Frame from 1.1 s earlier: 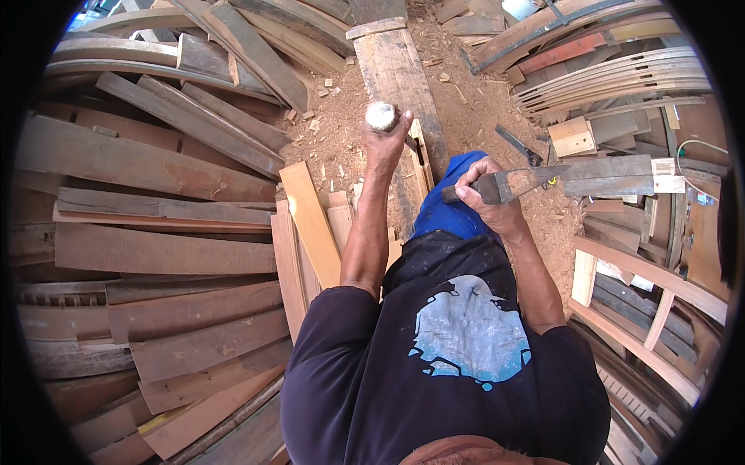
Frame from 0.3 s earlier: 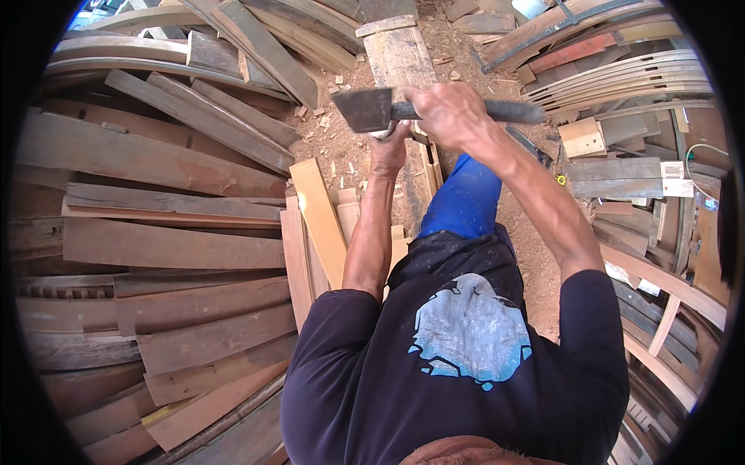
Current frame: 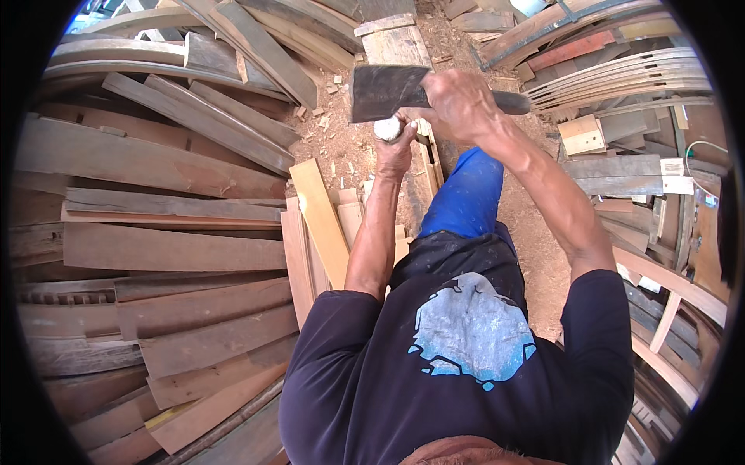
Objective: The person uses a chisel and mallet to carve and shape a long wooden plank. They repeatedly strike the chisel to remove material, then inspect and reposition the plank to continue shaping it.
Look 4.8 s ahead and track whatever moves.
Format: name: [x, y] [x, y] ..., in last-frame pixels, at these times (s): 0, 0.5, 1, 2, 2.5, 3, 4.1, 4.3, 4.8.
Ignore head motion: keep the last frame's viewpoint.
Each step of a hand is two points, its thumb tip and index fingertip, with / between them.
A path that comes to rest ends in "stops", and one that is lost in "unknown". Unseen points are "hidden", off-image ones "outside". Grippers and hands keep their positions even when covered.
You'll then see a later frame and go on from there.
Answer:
chisel with pale round handle end: [390, 129] [410, 125] [388, 118] [425, 131] [396, 121] [394, 136] [385, 136] [382, 138] [410, 132]
hatchet with black handle: [421, 94] [448, 100] [453, 69] [457, 109] [474, 84] [420, 107] [421, 101] [403, 102] [451, 100]
left hand: [414, 125]/[399, 116] [436, 119]/[428, 115] [412, 115]/[401, 109] [442, 125]/[434, 122] [420, 117]/[409, 113] [416, 125]/[403, 119] [403, 124]/[392, 119] [407, 126]/[392, 120] [437, 130]/[423, 123]
right hand: [432, 95]/[422, 84] [463, 104]/[459, 95] [448, 94]/[457, 71] [469, 109]/[462, 90] [472, 111]/[476, 85] [439, 95]/[431, 89] [438, 108]/[431, 91] [433, 96]/[422, 89] [464, 111]/[459, 96]

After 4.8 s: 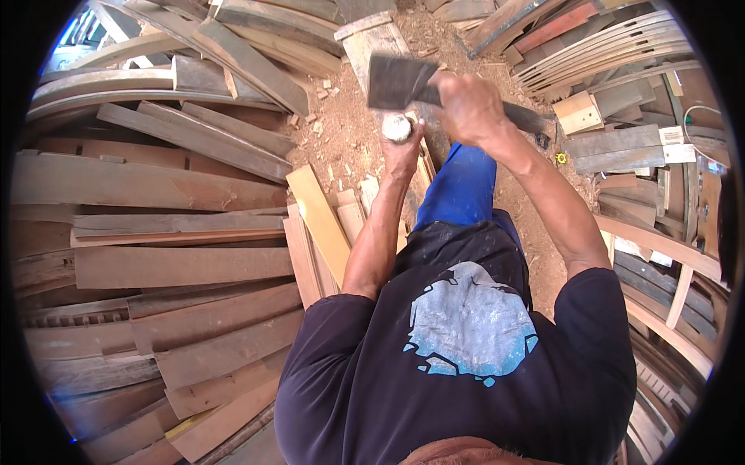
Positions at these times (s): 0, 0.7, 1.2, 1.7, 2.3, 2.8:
chisel with pale round handle end: [397, 128] [413, 130] [409, 129] [390, 124] [407, 128] [387, 127]
hatchet with black handle: [431, 92] [443, 104] [440, 109] [437, 110] [440, 94] [416, 106]
left hand: [424, 123]/[409, 117] [436, 127]/[426, 123] [431, 122]/[422, 119] [424, 118]/[415, 114] [432, 129]/[421, 123] [411, 118]/[399, 114]
right hand: [444, 101]/[438, 86] [448, 121]/[448, 94] [448, 114]/[449, 96] [450, 125]/[445, 101] [448, 120]/[446, 93] [419, 113]/[429, 91]

